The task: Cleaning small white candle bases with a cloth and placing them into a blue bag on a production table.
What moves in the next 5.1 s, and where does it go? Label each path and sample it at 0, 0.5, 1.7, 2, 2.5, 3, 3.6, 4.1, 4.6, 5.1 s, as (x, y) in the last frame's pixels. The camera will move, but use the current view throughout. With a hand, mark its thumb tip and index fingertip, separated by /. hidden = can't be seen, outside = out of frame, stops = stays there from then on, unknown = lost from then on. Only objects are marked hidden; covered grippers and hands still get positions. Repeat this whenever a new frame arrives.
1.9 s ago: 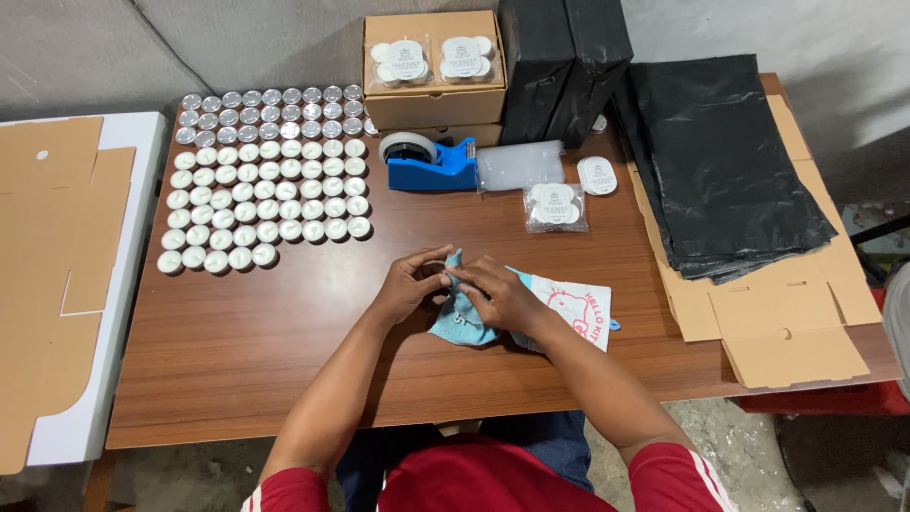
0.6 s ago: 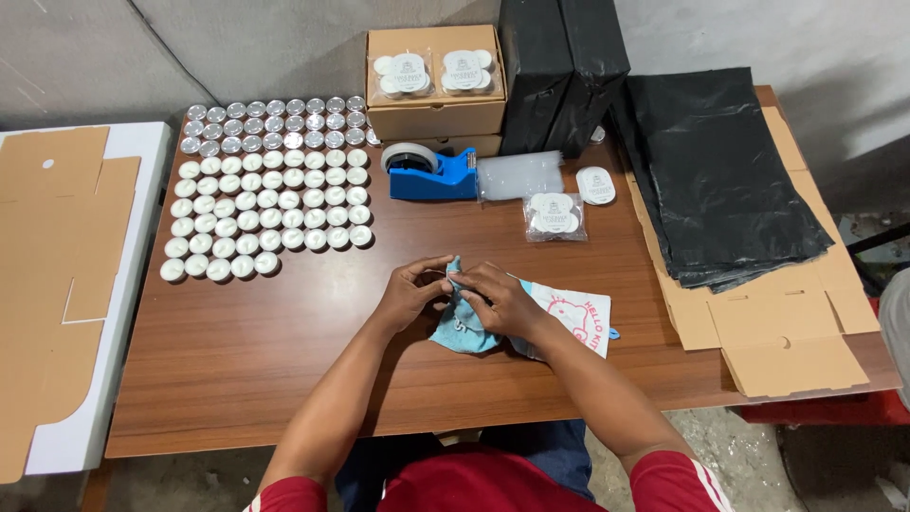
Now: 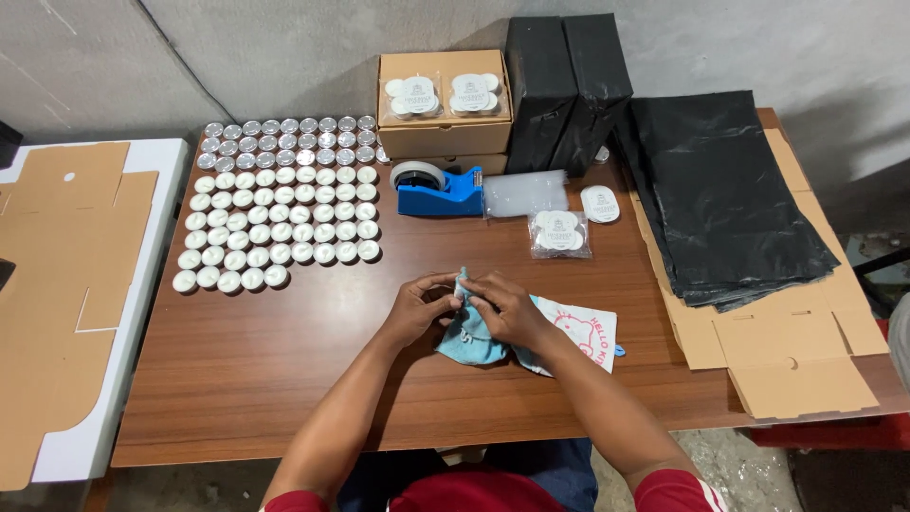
white tealight candle: (458, 287) (459, 296) (459, 292) (459, 289) (456, 291) (457, 292) (458, 295) (456, 289) (465, 291) (486, 241)
left hand: (460, 300)/(459, 272) (464, 308)/(460, 284) (465, 302)/(461, 280) (466, 307)/(462, 280) (466, 302)/(461, 282) (464, 302)/(460, 279) (463, 300)/(461, 279) (460, 298)/(459, 274) (469, 300)/(468, 273) (491, 250)/(489, 224)
right hand: (469, 294)/(455, 281) (469, 304)/(458, 289) (474, 291)/(459, 281) (475, 289)/(460, 278) (472, 299)/(460, 290) (470, 295)/(456, 284) (472, 307)/(458, 297) (464, 302)/(455, 290) (474, 297)/(465, 282) (500, 294)/(488, 281)

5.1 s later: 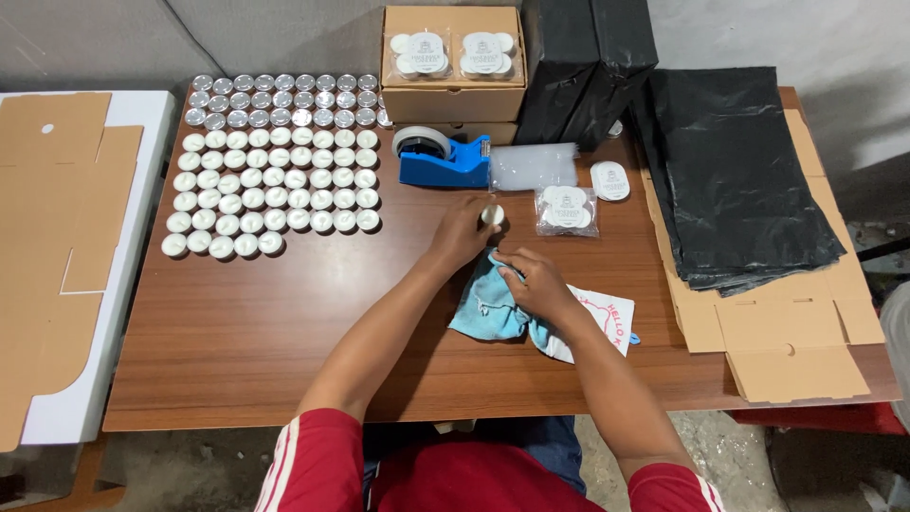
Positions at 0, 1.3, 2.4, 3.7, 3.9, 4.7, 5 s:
white tealight candle: (270, 243) (293, 246) (462, 259) (465, 264) stops
left hand: (495, 223)/(494, 197) (304, 251)/(303, 252) (462, 272)/(456, 245) (466, 274)/(464, 248) (469, 276)/(467, 247) (465, 274)/(461, 246) (469, 280)/(465, 253)
right hand: (503, 269)/(491, 256) (501, 267)/(490, 253) (477, 267)/(464, 254) (482, 267)/(475, 257) stops

